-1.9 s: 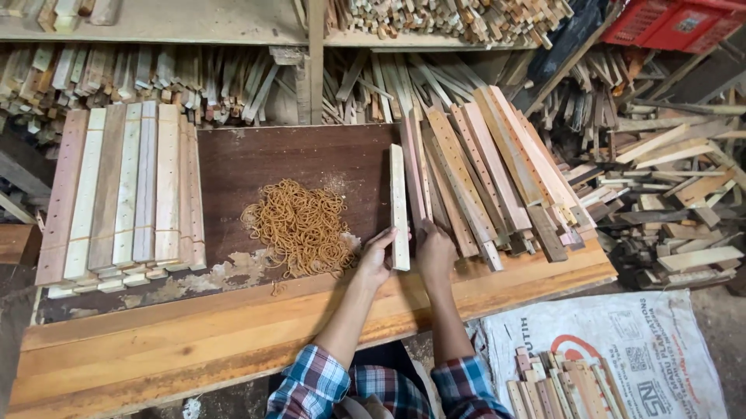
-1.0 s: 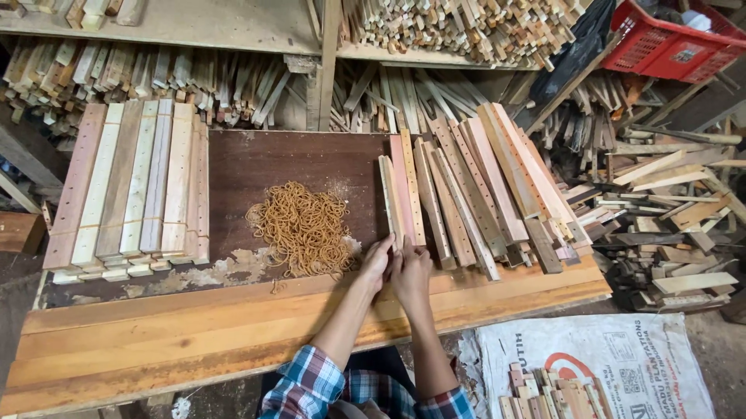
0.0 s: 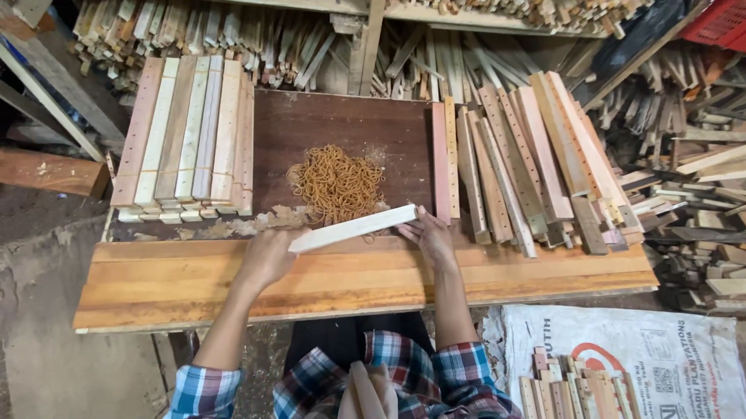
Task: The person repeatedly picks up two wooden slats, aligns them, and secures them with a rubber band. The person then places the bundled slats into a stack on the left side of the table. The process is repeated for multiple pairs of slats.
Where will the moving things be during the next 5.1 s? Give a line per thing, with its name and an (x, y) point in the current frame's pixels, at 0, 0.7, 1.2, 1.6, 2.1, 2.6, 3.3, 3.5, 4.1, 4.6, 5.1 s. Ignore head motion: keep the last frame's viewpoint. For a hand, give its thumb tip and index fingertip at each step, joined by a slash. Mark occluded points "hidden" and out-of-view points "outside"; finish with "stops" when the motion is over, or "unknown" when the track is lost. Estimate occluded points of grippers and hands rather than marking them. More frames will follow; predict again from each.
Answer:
pair of pale wooden slats: (353, 228) (330, 240) (322, 248) (323, 232) (331, 236) (328, 239) (329, 256) (329, 244) (369, 192) (378, 195) (328, 232)
rubber band: hidden hidden (380, 182) (388, 191) (396, 231) (393, 223) (397, 238) (397, 253) (393, 248) (382, 259) (274, 250)
left hand: (292, 264)/(305, 242) (310, 265)/(310, 233) (374, 253)/(368, 232) (371, 225)/(363, 209) (382, 234)/(378, 218) (375, 236)/(378, 219) (375, 258)/(382, 241) (372, 258)/(380, 252) (387, 204)/(383, 196) (392, 216)/(386, 206) (336, 243)/(330, 235)
right hand: (419, 207)/(410, 209) (411, 219)/(410, 218) (380, 185)/(378, 181) (389, 205)/(379, 198) (416, 225)/(413, 226) (387, 244)/(397, 222) (398, 229)/(398, 222) (415, 256)/(404, 240) (396, 241)/(386, 245) (376, 249)/(371, 257) (415, 197)/(406, 188)

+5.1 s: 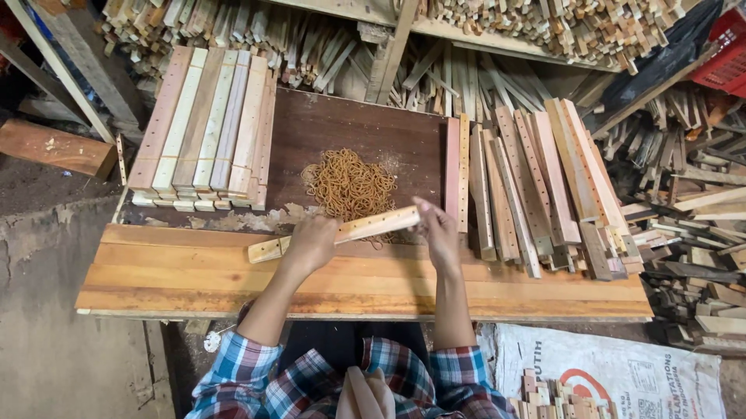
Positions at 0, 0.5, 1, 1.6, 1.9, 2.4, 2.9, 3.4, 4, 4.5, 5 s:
pair of pale wooden slats: (336, 234) (323, 242) (323, 241) (326, 241) (329, 241) (335, 231) (342, 249) (331, 254) (243, 212) (240, 98) (179, 82)
rubber band: (281, 247) (263, 249) (263, 250) (266, 253) (268, 250) (274, 252) (281, 249) (284, 239) (194, 161) hidden hidden
rubber band: hidden (381, 183) (396, 180) (404, 219) (404, 226) (405, 222) (409, 244) hidden hidden hidden hidden
left hand: (342, 246)/(336, 237) (367, 249)/(364, 229) (370, 249)/(365, 230) (369, 242)/(369, 227) (374, 246)/(371, 232) (384, 228)/(375, 217) (386, 258)/(383, 249) (374, 278)/(377, 271) (280, 253)/(244, 221) (231, 130)/(231, 106) (178, 120)/(180, 91)
right hand: (426, 208)/(417, 199) (382, 188)/(379, 183) (401, 168)/(403, 177) (403, 230)/(399, 214) (398, 244)/(391, 232) (450, 273)/(422, 308) (416, 233)/(412, 226) (381, 289)/(383, 271) (280, 262)/(282, 238) (209, 168)/(241, 140) (156, 147)/(198, 124)

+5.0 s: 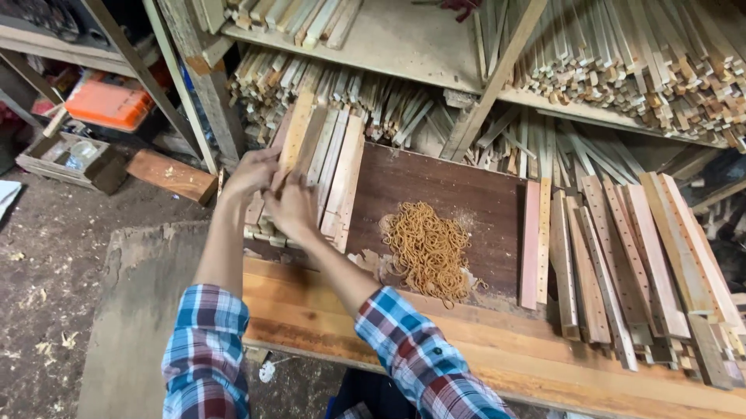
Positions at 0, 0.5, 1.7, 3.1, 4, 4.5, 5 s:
pair of pale wooden slats: (293, 140) (278, 141) (278, 160) stops
pair of pink and tan wooden slats: (530, 243) (530, 243) (525, 237) (528, 272) (412, 297) (404, 298) (399, 301)
left hand: (286, 172)/(290, 147) (258, 169)/(265, 150) (510, 276)/(502, 266) (515, 317)/(507, 306) (396, 315)/(394, 291) (466, 316)/(466, 297) (458, 319)/(455, 293)
right hand: (265, 193)/(299, 174) (239, 197)/(275, 172) (508, 292)/(532, 278) (521, 326)/(529, 315) (507, 300)/(499, 292) (501, 301)/(493, 297) (494, 304)/(492, 302)

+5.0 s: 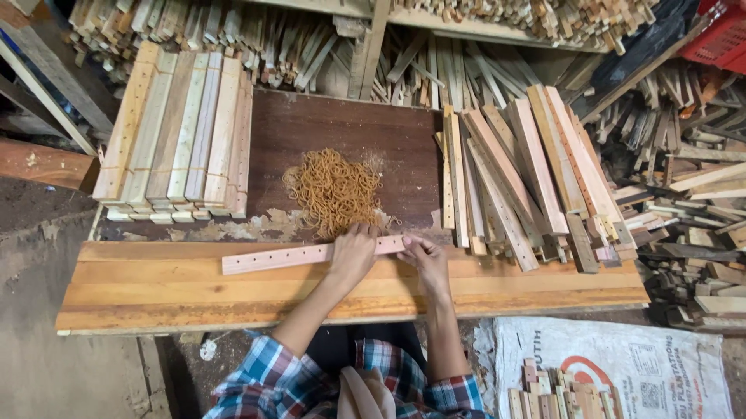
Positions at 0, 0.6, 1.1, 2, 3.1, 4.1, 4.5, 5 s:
pair of pink and tan wooden slats: (315, 254) (312, 256) (309, 249) (301, 235) (318, 270) (336, 199) (330, 216) (331, 220)
rubber band: hidden (356, 183) (409, 223) (382, 233) (393, 272) (302, 260) (263, 255) (265, 254)
rubber band: hidden hidden hidden hidden hidden (377, 191) (394, 198) (416, 207)
left hand: (379, 258)/(373, 234) (373, 262)/(369, 245) (370, 251)/(364, 238) (357, 229)/(363, 216) (379, 287)/(386, 248) (363, 202)/(351, 179) (361, 217)/(354, 199) (366, 221)/(359, 203)
right hand: (405, 237)/(404, 235) (357, 192)/(353, 189) (416, 218)/(405, 200) (420, 285)/(375, 297) (391, 269)/(384, 265) (370, 195)/(368, 190) (389, 187)/(390, 183) (415, 197)/(410, 185)

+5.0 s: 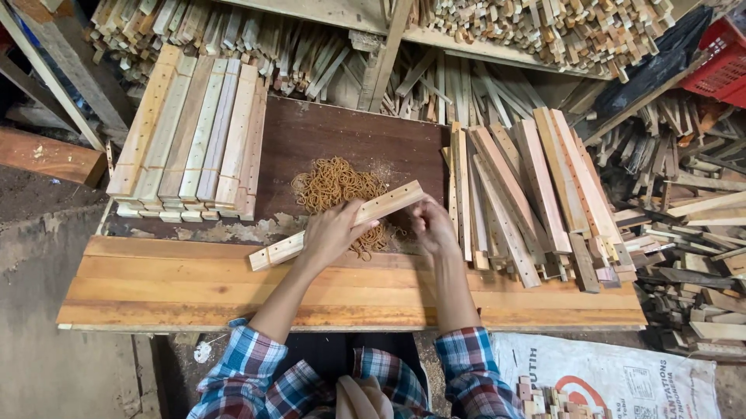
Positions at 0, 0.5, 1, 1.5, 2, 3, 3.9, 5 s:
pair of pink and tan wooden slats: (336, 226) (338, 231) (342, 233) (346, 250) (309, 243) (194, 100) (163, 119) (163, 119)
rubber band: (420, 218) (408, 214) (413, 214) (421, 233) hidden hidden hidden hidden
left hand: (370, 228)/(364, 211) (375, 233)/(363, 221) (378, 237)/(367, 222) (388, 260)/(382, 237) (339, 281)/(347, 255) (192, 146)/(181, 130) (438, 222)/(437, 211) (450, 227)/(433, 218)
right hand: (419, 208)/(414, 196) (403, 244)/(408, 238) (445, 223)/(426, 211) (423, 223)/(418, 217) (374, 294)/(357, 270) (179, 169)/(184, 164) (455, 246)/(464, 235) (445, 232)/(451, 223)

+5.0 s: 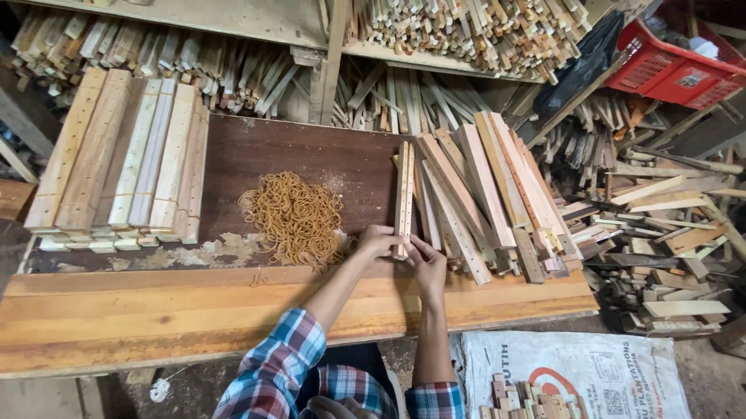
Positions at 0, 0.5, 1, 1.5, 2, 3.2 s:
pair of light tan wooden slats: (403, 200) (391, 247) (257, 280) (247, 287) (248, 293) (268, 268)
left hand: (411, 238)/(395, 230) (337, 296)/(336, 302) (231, 301)/(235, 292) (325, 282)/(323, 265) (323, 291)/(316, 273) (330, 256)/(330, 243)
right hand: (405, 244)/(411, 234) (413, 225)/(407, 222) (351, 251)/(350, 245) (350, 258)/(342, 254) (345, 266)/(342, 258) (341, 253)/(336, 251)

